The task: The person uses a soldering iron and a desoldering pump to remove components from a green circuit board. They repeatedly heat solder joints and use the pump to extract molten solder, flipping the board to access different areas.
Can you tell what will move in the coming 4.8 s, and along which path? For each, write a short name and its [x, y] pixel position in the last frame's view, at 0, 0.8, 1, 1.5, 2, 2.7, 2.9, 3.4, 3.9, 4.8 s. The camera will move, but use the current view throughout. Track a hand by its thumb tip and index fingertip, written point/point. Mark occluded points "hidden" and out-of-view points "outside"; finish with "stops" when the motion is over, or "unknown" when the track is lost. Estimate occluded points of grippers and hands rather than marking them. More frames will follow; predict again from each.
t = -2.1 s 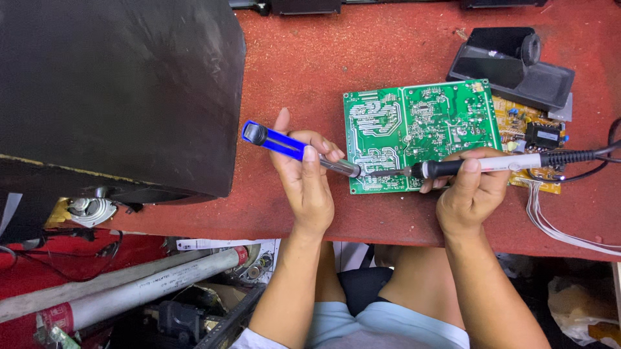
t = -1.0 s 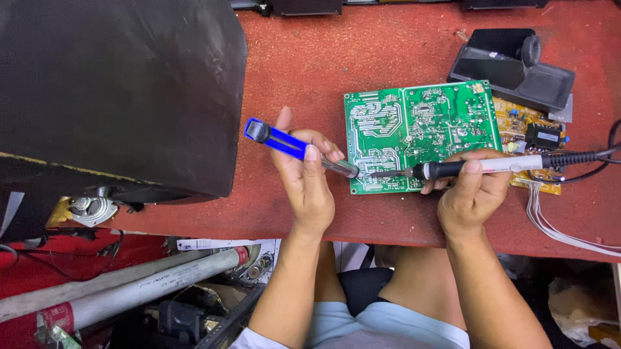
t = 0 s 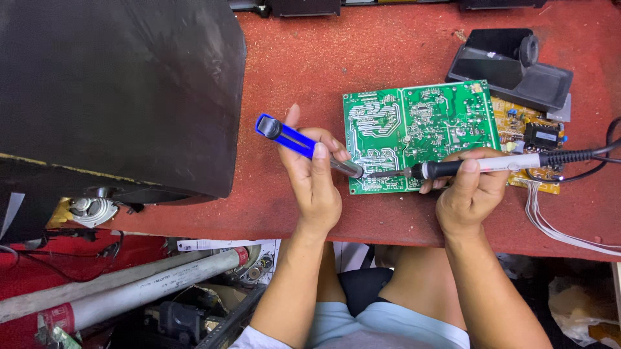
blue desoldering pump: [310, 149] [347, 153] [325, 173] [299, 172] [296, 172] [299, 170] [298, 169] [303, 166] [321, 162] [347, 146]
white and black soldering iron: [475, 166] [485, 167] [480, 167] [475, 168] [476, 167] [475, 164] [474, 164] [476, 164] [485, 166] [495, 164]
left hand: [318, 147]/[295, 113] [366, 161]/[353, 116] [285, 194]/[343, 178] [280, 172]/[295, 144] [279, 169]/[283, 132] [282, 167]/[287, 132] [282, 166]/[289, 133] [286, 163]/[295, 131] [304, 160]/[322, 129] [359, 154]/[352, 115]
right hand: [472, 161]/[467, 161] [488, 161]/[480, 162] [476, 162]/[476, 162] [471, 163]/[467, 164] [472, 161]/[468, 162] [472, 158]/[465, 160] [471, 158]/[465, 160] [473, 158]/[469, 160] [485, 159]/[481, 159] [499, 158]/[492, 158]

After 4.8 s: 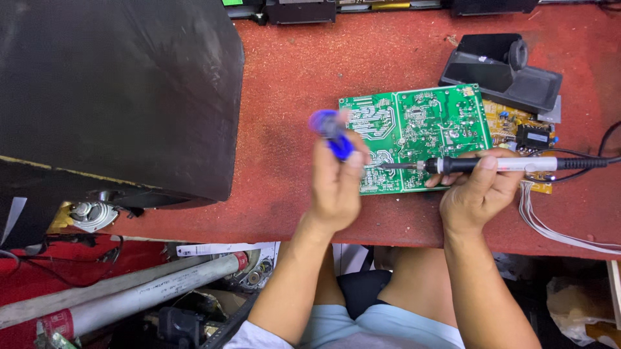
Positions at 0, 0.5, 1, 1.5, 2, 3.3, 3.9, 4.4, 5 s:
green circuit board: [416, 140] [416, 140] [423, 126] [422, 124] [421, 127] [432, 134] [430, 131] [424, 126] [419, 125]
blue desoldering pump: [343, 148] [328, 199] [325, 178] [349, 167] [344, 167] [353, 176] [347, 166] [338, 157] [344, 171]
white and black soldering iron: [487, 165] [445, 174] [419, 177] [462, 139] [452, 143] [459, 154] [463, 153] [464, 144] [466, 140]
left hand: [355, 157]/[347, 119] [350, 196]/[347, 184] [347, 168]/[339, 157] [384, 145]/[370, 144] [358, 150]/[350, 143] [365, 162]/[362, 155] [372, 150]/[355, 148] [368, 142]/[361, 137] [378, 148]/[358, 142]
right hand: [491, 159]/[484, 159] [429, 175]/[437, 168] [394, 169]/[393, 173] [421, 133]/[459, 127] [414, 138]/[445, 132] [421, 145]/[450, 142] [428, 143]/[459, 139] [424, 132]/[459, 128] [425, 140]/[465, 124]

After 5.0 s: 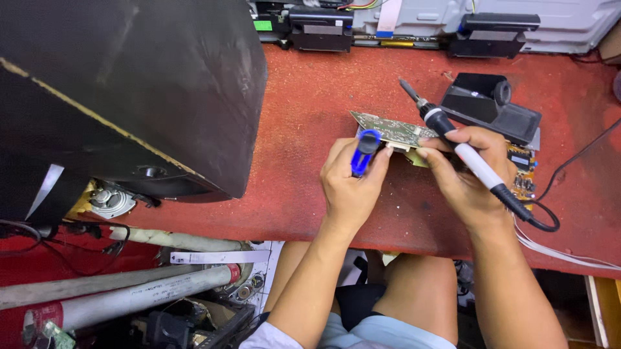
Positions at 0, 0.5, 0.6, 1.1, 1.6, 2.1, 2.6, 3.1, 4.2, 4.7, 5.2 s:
green circuit board: [421, 138] [419, 138] [421, 137] [413, 136] [413, 131] [414, 134] [417, 149] [419, 160] [413, 168] stops
blue desoldering pump: [358, 168] [364, 170] [364, 172] [358, 159] [358, 159] [358, 161] [353, 188] [353, 201] [345, 211] stops
white and black soldering iron: [461, 148] [469, 146] [471, 144] [470, 129] [472, 113] [468, 113] [469, 175] [500, 188] [478, 184] [475, 192] [477, 191]
left hand: [388, 150]/[372, 144] [382, 149]/[373, 145] [383, 150]/[376, 143] [378, 137]/[377, 136] [380, 142]/[372, 132] [368, 148]/[371, 126] [384, 175]/[376, 167] [368, 190]/[371, 187] [354, 207]/[352, 209] [357, 208]/[358, 200] [358, 209]/[356, 203]
right hand: [426, 148]/[460, 134] [429, 148]/[464, 134] [432, 148]/[470, 133] [430, 135]/[468, 120] [429, 126]/[468, 103] [424, 128]/[463, 103] [426, 181]/[464, 163] [502, 194]/[497, 177] [494, 178]/[470, 179] [462, 176]/[476, 186] [473, 178]/[478, 186]

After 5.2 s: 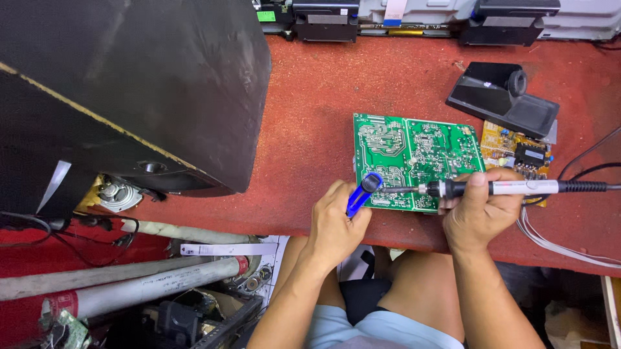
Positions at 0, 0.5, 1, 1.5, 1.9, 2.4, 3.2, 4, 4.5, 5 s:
green circuit board: [418, 164] [418, 164] [415, 166] [416, 162] [431, 136] [446, 143] [440, 139] [426, 155] [420, 162] [426, 159]
blue desoldering pump: [351, 209] [351, 210] [342, 207] [333, 201] [372, 173] [399, 186] [372, 170] [339, 188] [333, 198] [342, 202]
white and black soldering iron: [485, 188] [482, 188] [475, 187] [475, 185] [524, 186] [555, 163] [524, 88] [489, 192] [485, 198] [497, 190]
left hand: [360, 205]/[359, 199] [359, 206]/[358, 201] [350, 210]/[343, 211] [346, 198]/[334, 206] [398, 162]/[400, 158] [418, 181]/[426, 170] [396, 161]/[393, 161] [362, 183]/[364, 179] [352, 195]/[341, 204] [367, 194]/[364, 195]
right hand: [481, 174]/[486, 183] [477, 174]/[483, 182] [464, 175]/[471, 181] [461, 174]/[469, 180] [526, 185]/[534, 180] [545, 152]/[562, 153] [502, 71]/[522, 73] [480, 179]/[485, 181] [478, 185]/[481, 191] [500, 176]/[498, 183]

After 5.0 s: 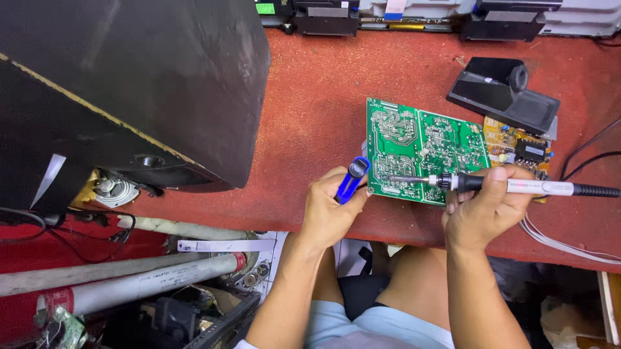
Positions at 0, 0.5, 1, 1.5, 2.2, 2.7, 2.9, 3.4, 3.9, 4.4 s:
white and black soldering iron: [500, 185] [500, 186] [496, 187] [492, 188] [493, 188] [493, 187] [489, 187] [487, 186] stops
left hand: [368, 190]/[365, 191] [370, 191]/[367, 191] [364, 189]/[371, 185] [356, 197]/[367, 191] [352, 197]/[361, 197] [356, 194]/[356, 195] [356, 192]/[353, 200] [357, 194]/[363, 184] [355, 196]/[362, 183] [355, 194]/[357, 182]
right hand: [503, 171]/[500, 179] [502, 171]/[500, 180] [499, 174]/[496, 179] [491, 173]/[489, 181] [493, 177]/[493, 183] [489, 176]/[491, 182] [485, 177]/[487, 182] [484, 174]/[485, 181] [479, 172]/[480, 179] [481, 171]/[480, 179]

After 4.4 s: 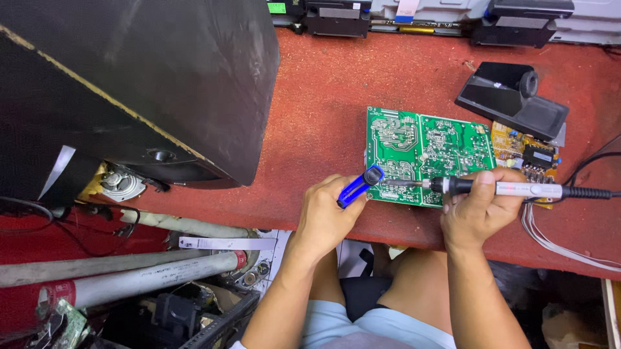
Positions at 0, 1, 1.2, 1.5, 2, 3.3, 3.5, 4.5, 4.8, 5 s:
blue desoldering pump: [343, 201] [304, 198] [303, 195] [316, 180] [309, 172] [327, 165] [329, 163] [321, 152] [321, 151] [318, 146]
white and black soldering iron: [493, 188] [464, 186] stops
left hand: [363, 194]/[365, 183] [266, 184]/[324, 214] [276, 175]/[319, 211] [304, 165]/[287, 119] [295, 163]/[287, 125] [316, 156]/[328, 128] [317, 155]/[329, 127] [309, 149]/[320, 123] [307, 150]/[325, 123] [324, 147]/[320, 119]
right hand: [491, 175]/[489, 183] [458, 172]/[461, 177] [460, 173]/[462, 177] [456, 175]/[459, 180] [464, 175]/[467, 179] [459, 175]/[462, 178] stops

